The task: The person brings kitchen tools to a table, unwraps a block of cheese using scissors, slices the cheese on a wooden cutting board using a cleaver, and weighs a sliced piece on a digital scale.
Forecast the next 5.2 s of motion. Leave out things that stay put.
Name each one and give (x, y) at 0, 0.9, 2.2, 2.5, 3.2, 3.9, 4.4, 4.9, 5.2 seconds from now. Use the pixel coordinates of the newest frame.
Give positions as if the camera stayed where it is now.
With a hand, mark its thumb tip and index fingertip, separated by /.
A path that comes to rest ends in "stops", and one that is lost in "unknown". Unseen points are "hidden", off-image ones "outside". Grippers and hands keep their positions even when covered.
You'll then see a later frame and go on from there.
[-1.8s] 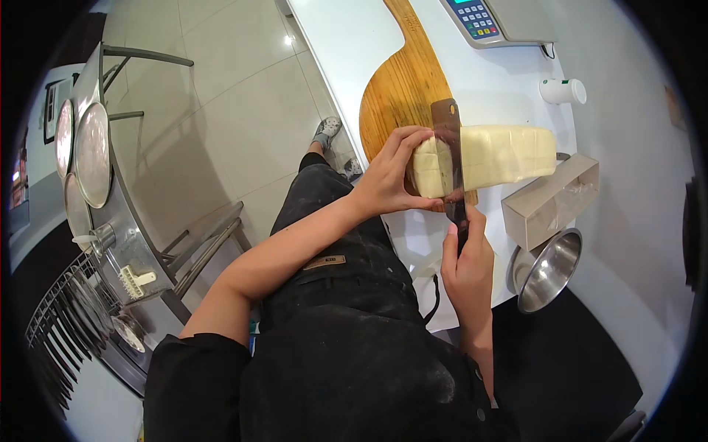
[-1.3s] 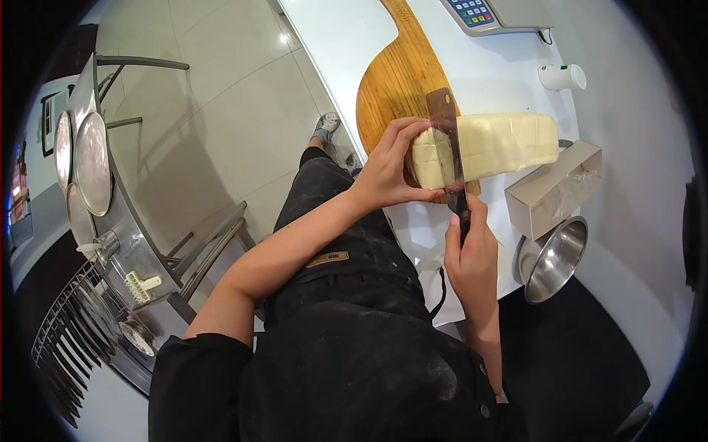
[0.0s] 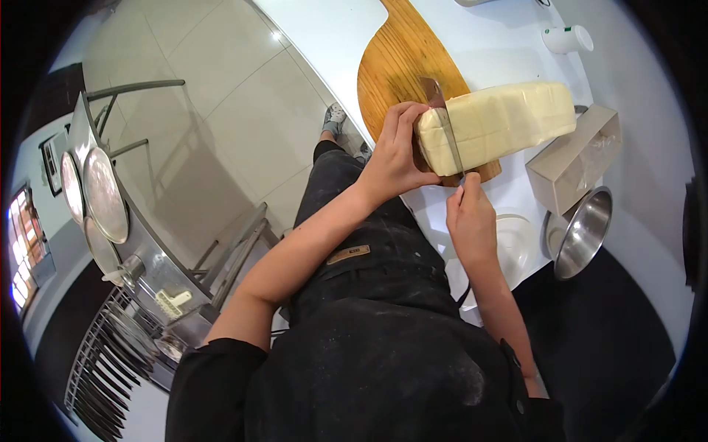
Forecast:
steel cleaver with black handle: (447, 130) (453, 140) (448, 120) (455, 114) (462, 140) (487, 163) (552, 100) (471, 27) (461, 27)
large cheese block: (498, 123) (504, 117) (504, 117) (504, 117) (504, 117) (533, 114) stops
cut cheese piece: hidden hidden hidden hidden hidden (479, 170) (528, 119) (457, 33) (448, 26)
left hand: (440, 174)/(431, 106) (477, 37)/(468, 15) outside/(458, 28) (479, 7)/(466, 31) (494, 11)/(473, 33) (578, 116)/(553, 110) (547, 22)/(525, 28) outside/(478, 30) outside/(478, 22)
right hand: (457, 189)/(464, 184) (458, 174)/(470, 172) (464, 162)/(472, 164) (474, 166)/(482, 166) (485, 188)/(492, 189) (509, 203)/(513, 203) (507, 162)/(499, 182) (430, 63)/(436, 85) (419, 65)/(437, 76)

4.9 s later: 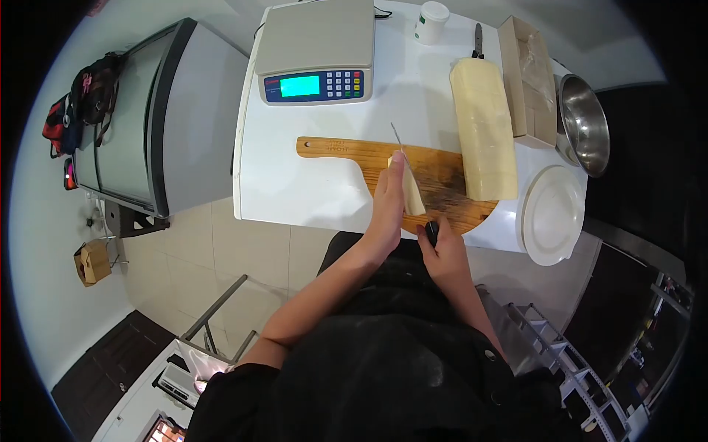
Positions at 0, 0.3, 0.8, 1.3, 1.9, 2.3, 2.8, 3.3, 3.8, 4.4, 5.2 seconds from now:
steel cleaver with black handle: (408, 168) (404, 171) (411, 163) (418, 174) (447, 237) (478, 255) (501, 191) (439, 187) (426, 181) (421, 174) (431, 173)
cut cheese piece: (409, 190) (401, 188) (403, 181) (396, 200) (389, 217) (426, 194) (422, 189) (414, 190) (405, 179) (406, 173) (413, 169)
left hand: (395, 157)/(412, 160) (383, 149)/(406, 152) (380, 139)/(411, 143) (372, 137)/(415, 153) (429, 168)/(431, 200) (471, 172)/(449, 194) (427, 214)/(416, 165) (414, 208)/(415, 168) (411, 200)/(411, 159) (410, 196)/(409, 156) (412, 189)/(417, 149)
right hand: (418, 228)/(430, 231) (413, 230)/(425, 222) (430, 220)/(441, 210) (458, 226)/(464, 211) (511, 235)/(509, 227) (521, 240)/(522, 237) (495, 239)/(493, 237) (443, 231)/(449, 225) (431, 227)/(439, 221) (420, 215)/(428, 217) (429, 211)/(437, 212)

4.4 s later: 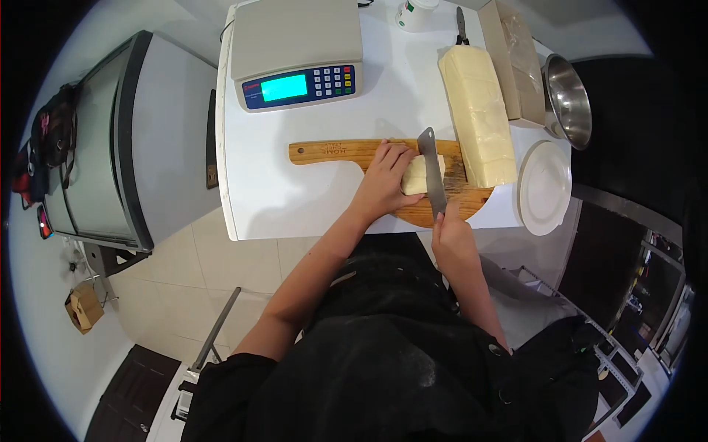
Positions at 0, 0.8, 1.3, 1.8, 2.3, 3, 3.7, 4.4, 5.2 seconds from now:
steel cleaver with black handle: (433, 175) (440, 171) (447, 178) (477, 188) (512, 231) (571, 196) (486, 250) (387, 210) (440, 203)
cut cheese piece: (416, 175) (418, 166) (416, 163) (430, 173) (447, 210) (444, 175) (443, 178) stops
cut cheese piece: hidden (450, 168) (457, 168) (484, 179) hidden hidden (482, 219) (371, 156) (293, 26)
left hand: (419, 196)/(417, 156) (422, 189)/(425, 148) (442, 177)/(417, 145) (456, 189)/(440, 155) (458, 228)/(471, 205) (466, 191)/(449, 147) (494, 261)/(477, 211) (379, 181)/(366, 145) (288, 35)/(265, 17)
right hand: (436, 217)/(444, 217) (443, 210)/(450, 209) (450, 221)/(455, 220) (485, 229)/(491, 231) (527, 262)/(527, 263) (571, 246)/(574, 245) (526, 261)/(530, 255) (456, 238)/(451, 234) (454, 264)/(467, 268)

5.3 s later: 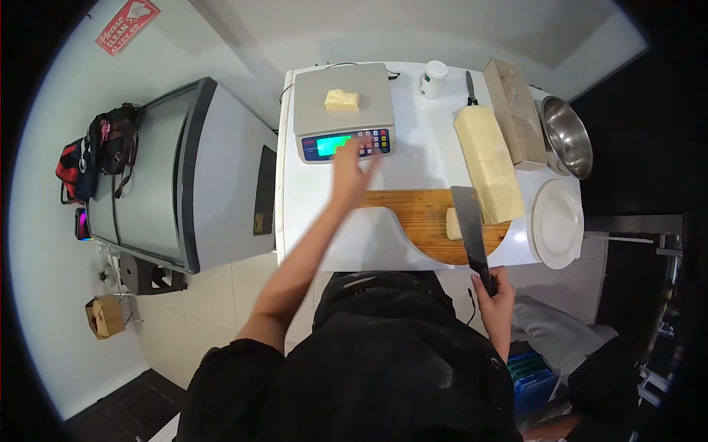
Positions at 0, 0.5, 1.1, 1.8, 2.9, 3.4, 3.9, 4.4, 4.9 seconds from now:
steel cleaver with black handle: (470, 229) (498, 220) (498, 222) (498, 221) (490, 200) (430, 220) (456, 225) stops
cut cheese piece: (343, 101) (347, 95) (355, 134) (431, 234) (333, 98) (333, 98) (333, 98) (334, 97) (348, 88)
left hand: (375, 155)/(367, 138) (353, 106)/(347, 74) (336, 126)/(361, 125) (430, 232)/(413, 210) (337, 111)/(328, 79) (370, 188)/(371, 172) (411, 191)/(414, 176) (341, 103)/(329, 85) (355, 83)/(352, 88)
right hand: (474, 278)/(485, 283) (508, 266)/(519, 272) (508, 270)/(519, 275) (499, 268)/(507, 272) (483, 251)/(491, 259) (437, 258)/(449, 264) (456, 260)/(463, 263) (458, 262)/(466, 266) (460, 266)/(467, 270)

